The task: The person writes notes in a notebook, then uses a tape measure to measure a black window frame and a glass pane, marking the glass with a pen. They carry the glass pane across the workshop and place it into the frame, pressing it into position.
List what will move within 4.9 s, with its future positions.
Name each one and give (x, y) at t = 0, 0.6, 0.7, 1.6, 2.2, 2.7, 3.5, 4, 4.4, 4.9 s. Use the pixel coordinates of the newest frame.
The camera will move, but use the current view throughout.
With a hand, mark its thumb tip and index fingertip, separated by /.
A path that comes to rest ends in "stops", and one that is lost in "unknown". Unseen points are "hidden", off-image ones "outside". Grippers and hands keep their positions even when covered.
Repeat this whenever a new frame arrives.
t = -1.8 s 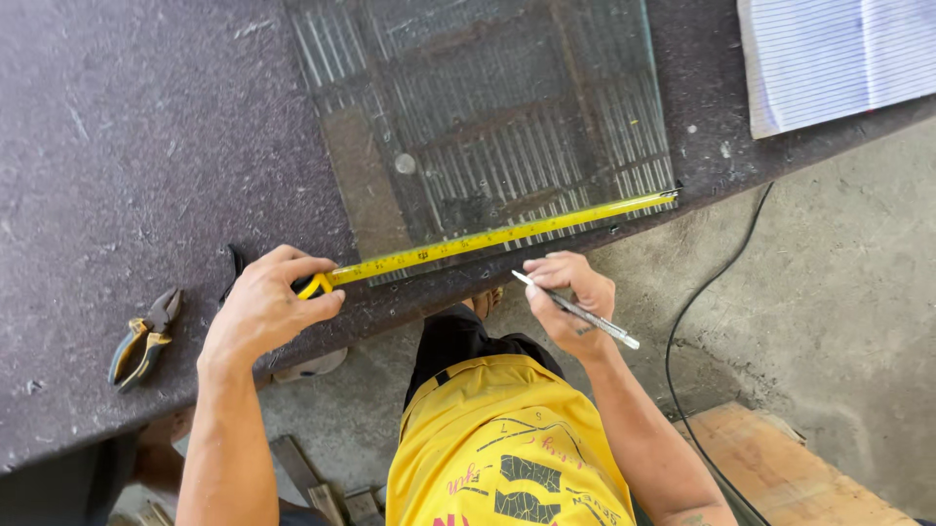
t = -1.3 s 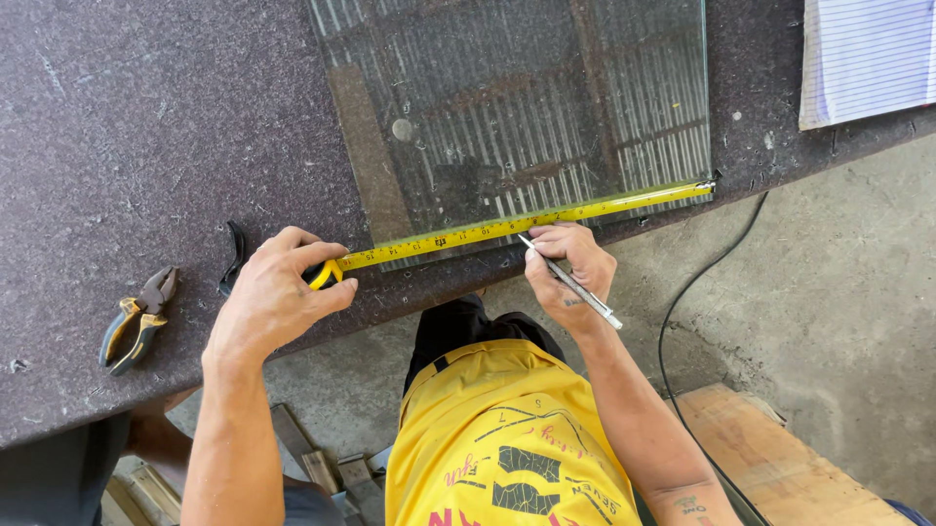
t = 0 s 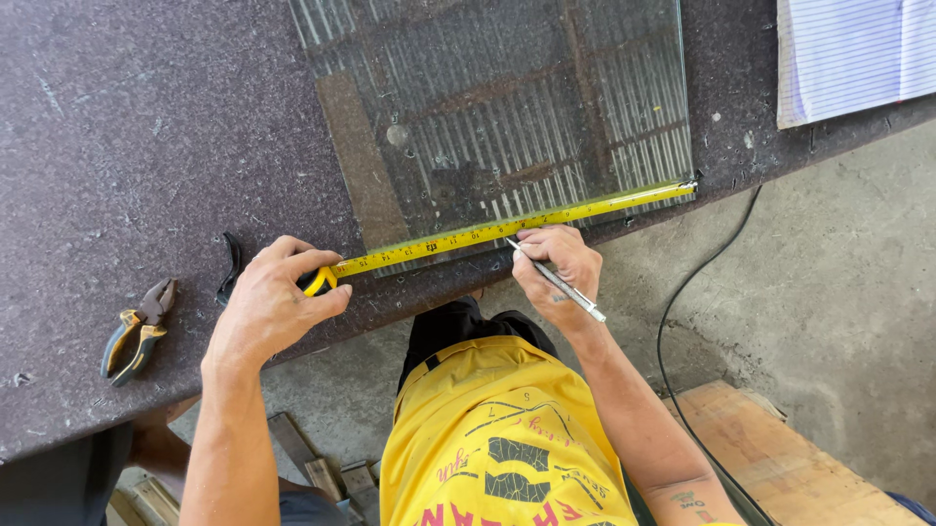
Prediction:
yellow and grey tape measure: (317, 281) (312, 274) (305, 269) (149, 90) hidden hidden hidden hidden (145, 139) (145, 139)
silver scribing pen: (556, 281) (689, 256) (751, 228) (719, 6) (693, 47) stops
long black aluminium bar: hidden hidden hidden outside outside outside (513, 34) outside outside (403, 94)
white-handled glass cutter: hidden hidden hidden outside outside outside outside outside (736, 175) (505, 364)
left hand: (345, 293)/(334, 258) (339, 291)/(330, 259) (335, 285)/(329, 256) (185, 85)/(104, 34) outside outside (513, 124)/(506, 95) (510, 47)/(511, 56) (467, 71)/(478, 72) (416, 94)/(430, 99)
right hand: (519, 251)/(524, 251) (681, 220)/(657, 223) (757, 195)/(740, 184) (690, 49)/(707, 24) outside outside outside outside unknown

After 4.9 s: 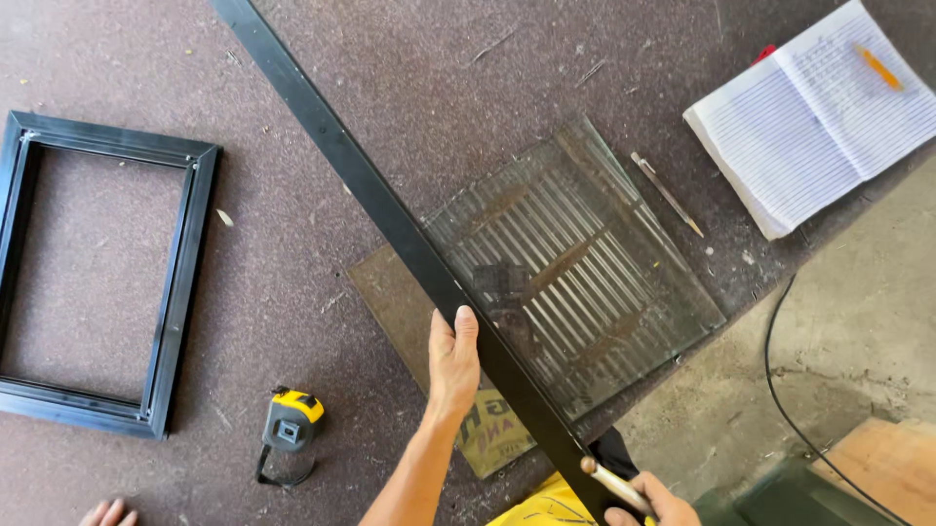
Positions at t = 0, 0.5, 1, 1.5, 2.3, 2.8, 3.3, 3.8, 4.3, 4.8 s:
long black aluminium bar: (453, 302) (471, 301) (484, 323) (495, 332) (495, 337) (479, 321) (476, 323) (481, 320) (502, 348) (505, 345)
white-handled glass cutter: (620, 488) (613, 504) (605, 508) (595, 512) (601, 516) (603, 516) (605, 517) (606, 516) (608, 515) (624, 501)
left hand: (464, 305)/(474, 298) (493, 325)/(451, 261) (490, 332)/(448, 262) (477, 339)/(441, 267) (481, 340)/(440, 269) (482, 337)/(441, 267) (488, 338)/(443, 269) (489, 337)/(445, 270) (487, 340)/(457, 290) (519, 382)/(459, 283)
right hand: (613, 509)/(625, 491) (611, 500)/(617, 471) (604, 507)/(609, 472) (595, 521)/(602, 487) (598, 523)/(603, 488) (602, 521)/(607, 487) (603, 523)/(607, 486) (602, 521)/(608, 485) (605, 523)/(605, 483) (610, 519)/(630, 486)

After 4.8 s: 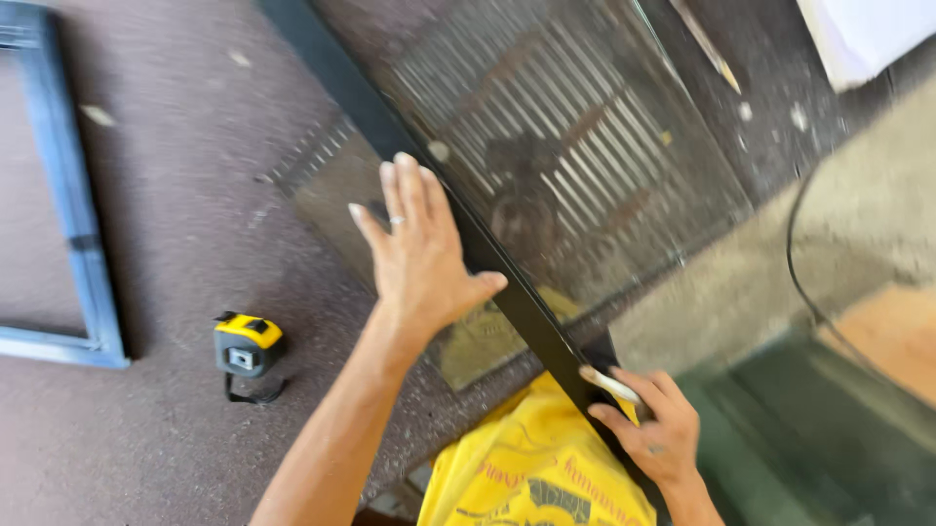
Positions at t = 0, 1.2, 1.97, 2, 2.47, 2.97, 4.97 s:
long black aluminium bar: (475, 245) (364, 175) (423, 233) (431, 238) (461, 291) (445, 246) outside
white-handled glass cutter: (614, 389) (419, 110) (368, 123) (370, 124) (545, 338) (625, 411) outside
left hand: (498, 283)/(418, 171) (525, 263)/(457, 152) (535, 273)/(475, 163) (535, 273)/(475, 162) (533, 268)/(463, 151) (517, 250)/(442, 137) (419, 327)/(418, 319)
right hand: (598, 405)/(621, 374) (436, 72)/(436, 49) (420, 70)/(416, 68) (421, 70)/(418, 69) (551, 271)/(549, 269) (638, 372)/(645, 354) outside

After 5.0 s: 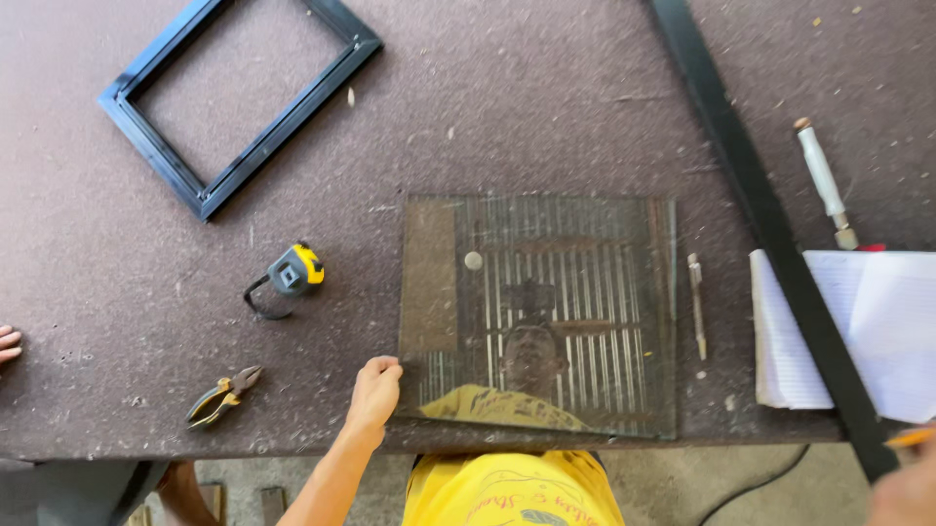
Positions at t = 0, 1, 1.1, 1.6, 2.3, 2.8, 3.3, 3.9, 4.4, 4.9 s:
long black aluminium bar: (775, 241) (754, 420) stops
short orange pencil: (910, 438) (516, 433) (515, 430) (514, 425) (512, 440) (512, 440) (512, 440) (533, 437) (690, 381) (834, 353)
clear glass pane: (538, 314) (536, 306) (534, 306) (536, 308) (534, 309) (536, 301) (590, 314) stops
clear glass offcut: hidden hidden hidden hidden hidden hidden (479, 299) (475, 301) (313, 285) (182, 366)
left hand: (395, 369)/(397, 364) (406, 353)/(406, 361) (404, 353)/(406, 361) (401, 355)/(404, 363) (468, 393)/(464, 338) (470, 390)/(466, 335) (440, 334)/(429, 326) (447, 322)/(450, 326) (281, 342)/(284, 334) (183, 417)/(196, 404)
right hand: (872, 438)/(866, 439) (513, 442)/(525, 445) (512, 440)/(524, 444) (512, 433)/(524, 437) (586, 376)/(631, 338) (589, 373)/(633, 336) (569, 473)/(577, 452) (533, 467)/(549, 463) (682, 401)/(690, 404) (492, 361)/(491, 348)

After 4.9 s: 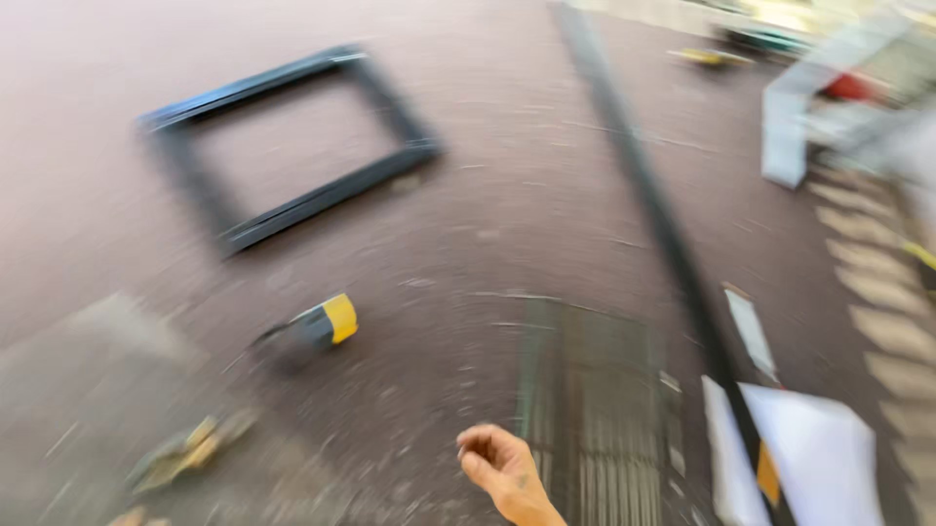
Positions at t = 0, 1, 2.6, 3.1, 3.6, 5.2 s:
clear glass offcut: (132, 424) outside outside outside outside hidden
left hand: (111, 492)/(126, 476) outside unknown
right hand: (471, 458)/(468, 445) outside outside outside outside outside

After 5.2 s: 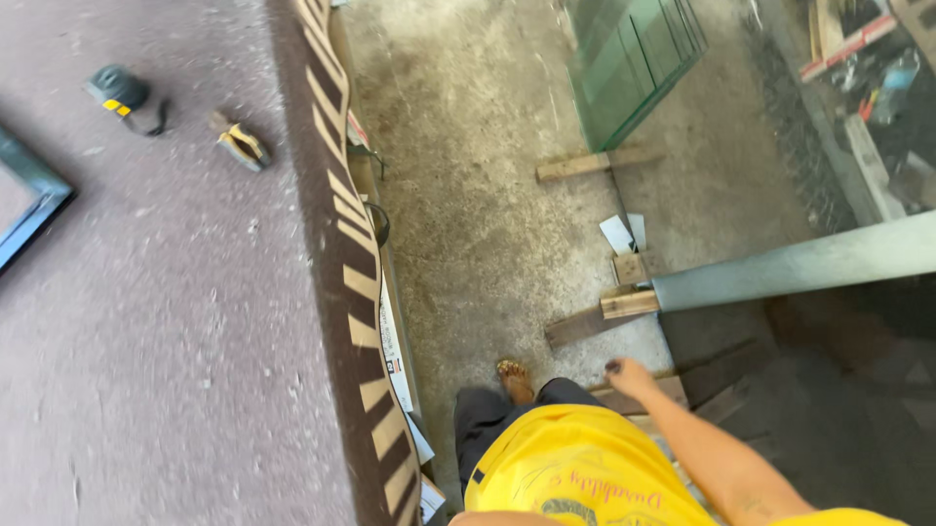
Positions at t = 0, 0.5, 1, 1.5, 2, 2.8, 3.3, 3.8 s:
bunch of greenish glass sheets: (636, 66) (636, 66) (636, 66) (636, 66) (636, 66) (632, 66) (608, 71) (586, 83)
right hand: (586, 364)/(592, 355) (539, 255)/(546, 260) (550, 162)/(556, 173) (653, 27)/(687, 3) (659, 14)/outside (652, 28)/(680, 14) (623, 43)/(643, 48) (627, 41)/(634, 52)

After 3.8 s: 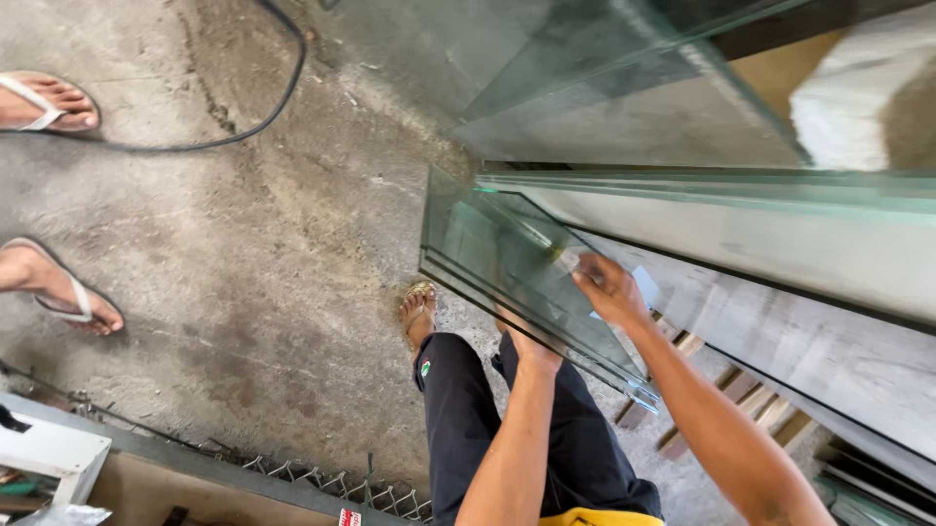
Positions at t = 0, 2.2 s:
bunch of greenish glass sheets: (519, 300) (546, 269)
left hand: (492, 270)/(526, 255) (511, 239)/(551, 227)

